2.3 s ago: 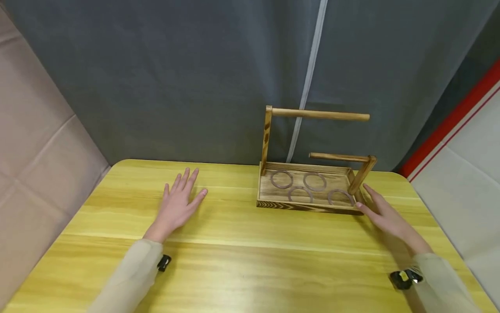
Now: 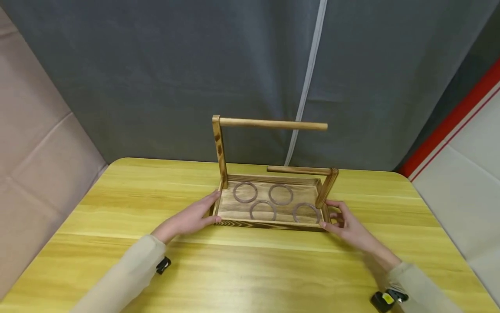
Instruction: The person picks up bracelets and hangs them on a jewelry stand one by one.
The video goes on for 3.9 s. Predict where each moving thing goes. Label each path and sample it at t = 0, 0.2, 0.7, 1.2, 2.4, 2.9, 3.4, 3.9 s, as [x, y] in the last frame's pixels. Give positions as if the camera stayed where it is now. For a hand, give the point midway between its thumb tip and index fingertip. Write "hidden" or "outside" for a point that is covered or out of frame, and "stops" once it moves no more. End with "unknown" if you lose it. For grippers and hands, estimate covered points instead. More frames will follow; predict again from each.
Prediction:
left hand: [219, 205] [219, 205] [219, 205] [220, 204] [228, 198] [228, 199] unknown
right hand: [325, 213] [325, 213] [325, 213] [326, 210] [311, 206] [296, 202] [287, 196] [277, 193]

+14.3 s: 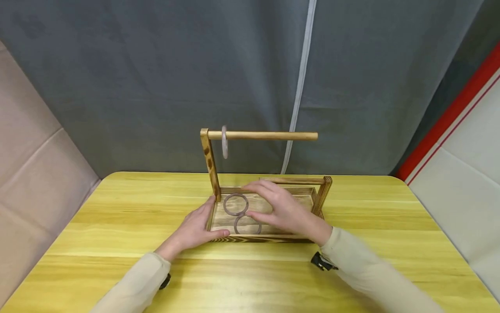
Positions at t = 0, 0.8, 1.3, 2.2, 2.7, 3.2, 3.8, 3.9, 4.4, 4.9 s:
translucent pale purple bracelet: [248, 225] [248, 225] [247, 224] [257, 221] [257, 221] [258, 220] [255, 218] stops
right hand: [243, 202] [241, 225] [241, 223] [257, 221] [253, 221] [252, 222] [249, 217] stops

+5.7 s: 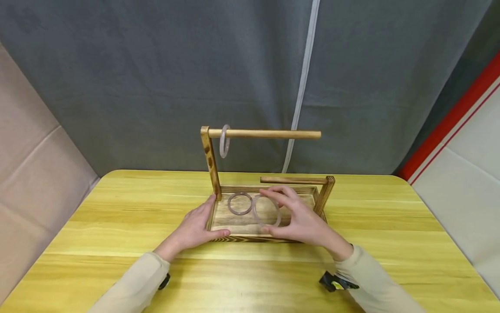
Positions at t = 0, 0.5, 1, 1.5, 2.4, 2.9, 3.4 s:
translucent pale purple bracelet: [266, 211] [276, 205] [287, 199] [300, 191] [321, 161] [326, 147] hidden
right hand: [261, 211] [271, 205] [283, 199] [297, 189] [320, 159] [324, 144] unknown

